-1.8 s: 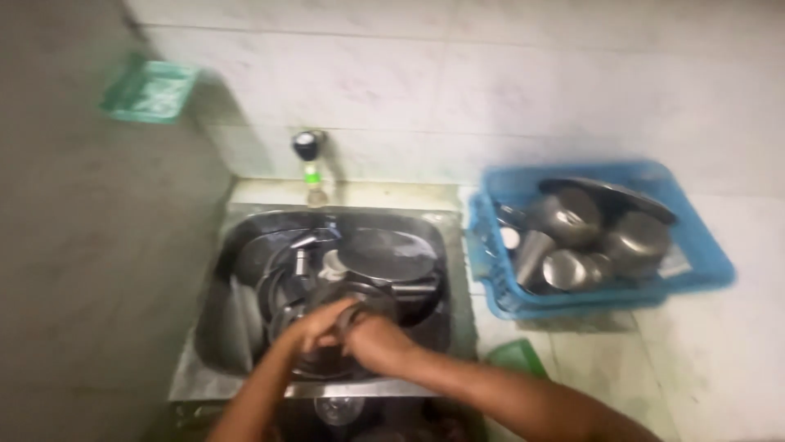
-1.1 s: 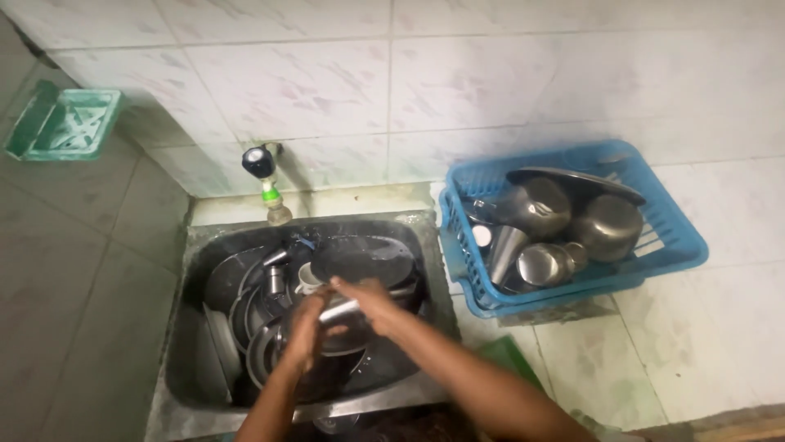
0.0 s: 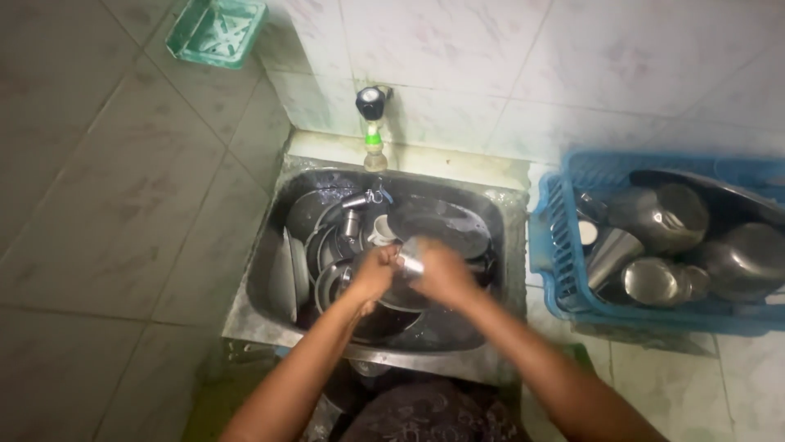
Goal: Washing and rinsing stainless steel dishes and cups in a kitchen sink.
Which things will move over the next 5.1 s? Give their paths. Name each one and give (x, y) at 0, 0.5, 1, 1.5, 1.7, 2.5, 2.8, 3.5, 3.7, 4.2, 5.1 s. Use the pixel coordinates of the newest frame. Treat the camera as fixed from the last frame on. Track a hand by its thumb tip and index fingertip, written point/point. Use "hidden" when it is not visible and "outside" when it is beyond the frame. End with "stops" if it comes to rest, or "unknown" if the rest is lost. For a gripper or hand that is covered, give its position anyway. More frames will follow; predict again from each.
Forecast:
small steel tumbler: (408, 263) (470, 277) (691, 382) (659, 406) (659, 406) (659, 406) (659, 406) (659, 406) hidden hidden hidden
large flat steel plate: (440, 227) (440, 227) (440, 227) (440, 227) (440, 227) (403, 247) (383, 235) (412, 246) (383, 249) (408, 250) (383, 253)
pale blue scrubbing pad: (415, 247) (478, 298) (530, 341) (540, 351) (544, 355) (486, 265) (380, 268) (368, 205) (415, 232) (424, 181) (383, 281)
left hand: (399, 261)/(410, 254) (455, 306)/(464, 294) (640, 396)/(640, 396) (586, 361)/(591, 358) (448, 248)/(431, 239) (380, 264)/(366, 235) (332, 248)/(336, 239) (350, 249)/(349, 237) (312, 248)/(316, 242) (331, 250)/(346, 248) (303, 229)/(346, 226)
right hand: (424, 263)/(418, 243) (474, 271)/(471, 269) (533, 384)/(540, 367) (534, 393)/(527, 365) (541, 386)/(533, 365) (492, 267)/(489, 255) (380, 297)/(368, 259) (349, 258)/(353, 205) (402, 272)/(396, 228) (395, 220)/(404, 176) (393, 315)/(361, 291)

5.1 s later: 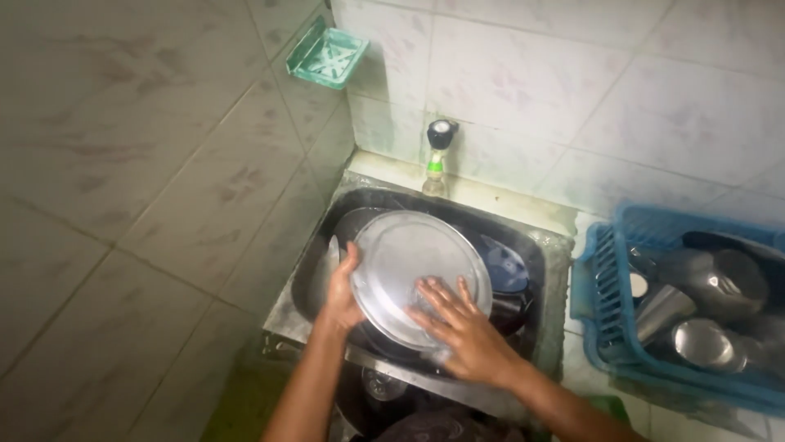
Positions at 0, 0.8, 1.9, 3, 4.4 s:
large flat steel plate: (421, 279) (427, 266) (450, 296) (449, 285) (436, 287)
pale blue scrubbing pad: (428, 301) (465, 244) (418, 253) (460, 211) (465, 223)
left hand: (354, 244)/(391, 248) (366, 251)/(411, 253) (423, 328)/(418, 279) (429, 312)/(434, 275) (383, 260)/(405, 271)
right hand: (433, 335)/(406, 307) (464, 259)/(462, 225) (421, 252)/(416, 240) (450, 213)/(448, 208) (447, 248)/(456, 213)

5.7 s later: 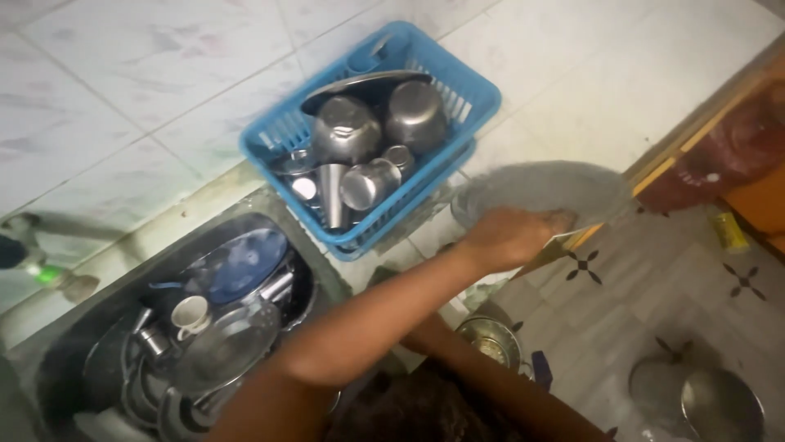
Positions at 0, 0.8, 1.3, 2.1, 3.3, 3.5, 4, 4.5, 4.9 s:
large flat steel plate: (543, 200) (457, 250) stops
shallow steel bowl: (228, 347) (228, 347) (237, 341) (164, 386) (127, 403) (94, 340) outside outside (54, 431)
pale blue scrubbing pad: hidden hidden (401, 292) (165, 423) (160, 417) (104, 350) (8, 431) outside outside
left hand: (554, 235)/(568, 222) (482, 273)/(489, 263) (210, 369)/(202, 381) outside/(128, 419) (41, 399)/(84, 390) (31, 391)/(52, 370) outside outside outside
right hand: (389, 309)/(385, 282) (383, 327)/(368, 306) (402, 302)/(396, 285) outside/(155, 438) (196, 412)/(150, 431) (140, 396)/(105, 363) (77, 413)/outside outside outside

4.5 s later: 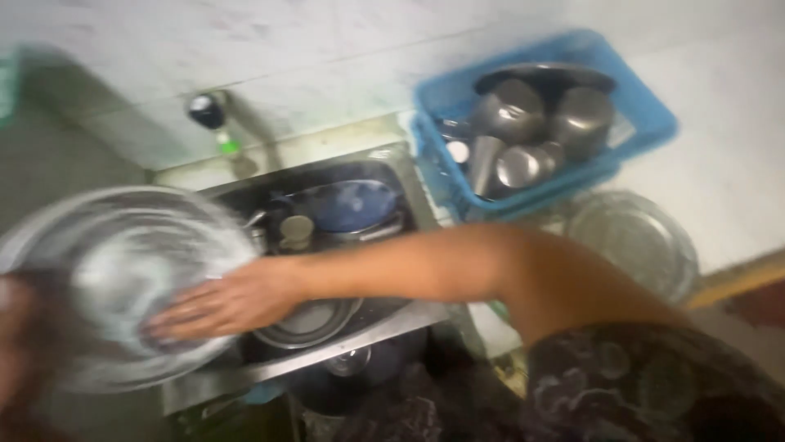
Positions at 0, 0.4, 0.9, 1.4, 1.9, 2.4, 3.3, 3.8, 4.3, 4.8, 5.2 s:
shallow steel bowl: (129, 286) (203, 272) (222, 252) (240, 256) (272, 253) (235, 254) (267, 265) (255, 258) (250, 262) (246, 256) (245, 255)
pale blue scrubbing pad: (162, 323) (213, 302) (210, 219) (239, 185) (248, 308) (267, 208) (289, 189) (265, 194) (246, 202) (275, 180) (271, 188)
left hand: (32, 321)/(51, 335) (123, 251)/(148, 270) (147, 259)/(178, 267) (168, 275)/(202, 274) (203, 265)/(222, 257) (162, 260)/(206, 279) (271, 274)/(272, 256) (270, 278)/(271, 262) (257, 273)/(259, 258) (249, 279)/(255, 268) (245, 269)/(249, 263)
right hand: (209, 318)/(152, 327) (248, 317)/(197, 309) (233, 302)/(202, 245) (222, 199)/(226, 164) (280, 316)/(242, 313) (268, 230)/(251, 191) (267, 187)/(282, 200) (265, 179)/(275, 189) (251, 195)/(253, 203) (253, 190)/(260, 204) (259, 170)/(263, 194)

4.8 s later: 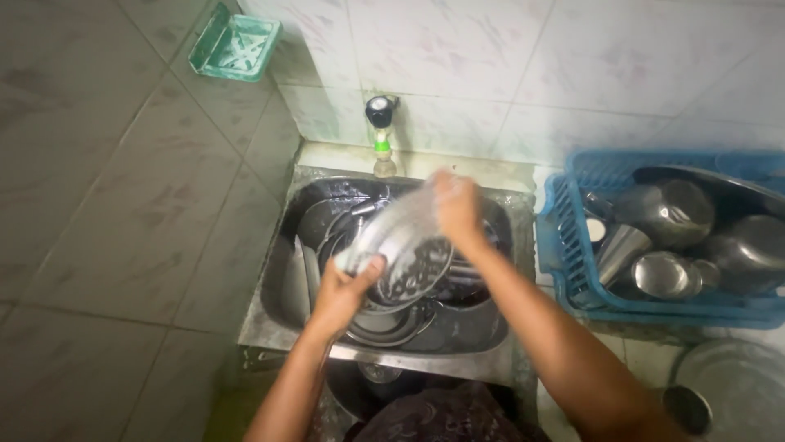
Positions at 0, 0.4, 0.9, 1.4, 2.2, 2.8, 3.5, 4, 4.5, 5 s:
shallow steel bowl: (401, 249) (400, 248) (398, 258) (413, 267) (384, 244) (390, 262) (432, 240) (423, 258) (443, 274) (469, 273)
pale blue scrubbing pad: (439, 193) (429, 197) (424, 204) (394, 235) (374, 230) (396, 294) (411, 239) (474, 211) (421, 299) (522, 276)
left hand: (386, 267)/(389, 259) (385, 257)/(386, 252) (389, 267)/(389, 265) (401, 273)/(397, 267) (334, 224)/(357, 251) (321, 228)/(347, 238) (377, 228)/(382, 246) (374, 234)/(370, 263) (391, 245)/(403, 250) (428, 243)/(431, 253)
right hand: (418, 193)/(415, 207) (428, 179)/(419, 199) (399, 206)/(406, 223) (393, 214)/(402, 223) (376, 235)/(381, 199) (394, 301)/(385, 296) (410, 279)/(408, 236) (454, 231)/(477, 204) (415, 321)/(405, 281) (527, 277)/(523, 267)

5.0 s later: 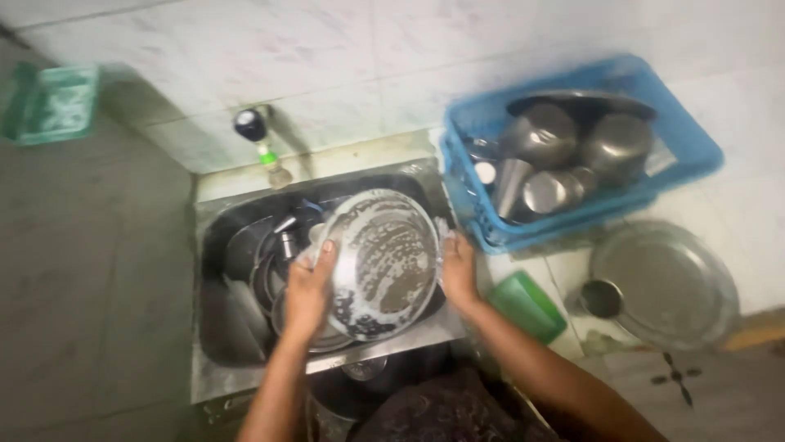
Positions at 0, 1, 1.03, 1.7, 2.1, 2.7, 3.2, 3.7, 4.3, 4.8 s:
shallow steel bowl: (378, 264) (656, 260) (656, 262) (616, 270) stops
small white mug: (318, 235) (318, 235) (318, 235) (318, 235) (320, 242) (346, 266) (337, 264) (338, 274) (332, 274) (326, 284)
pale blue scrubbing pad: (444, 241) (503, 280) (503, 281) (491, 298) (520, 301) (332, 250) (372, 269) (330, 243) (335, 295) (333, 278)
left hand: (332, 249)/(342, 256) (664, 309)/(658, 309) (658, 312)/(653, 312) (380, 253)/(376, 259) (326, 247)/(321, 239) (336, 261)/(347, 252) (338, 291)/(347, 277) (313, 253)/(328, 251) (322, 264)/(338, 266) (313, 271)/(330, 274)
right hand: (447, 240)/(442, 232) (534, 316)/(530, 296) (534, 315)/(530, 295) (492, 316)/(478, 299) (521, 306)/(518, 291) (342, 267)/(331, 249) (359, 235)/(347, 242) (329, 238)/(327, 246) (308, 305)/(311, 295) (315, 289)/(317, 292)

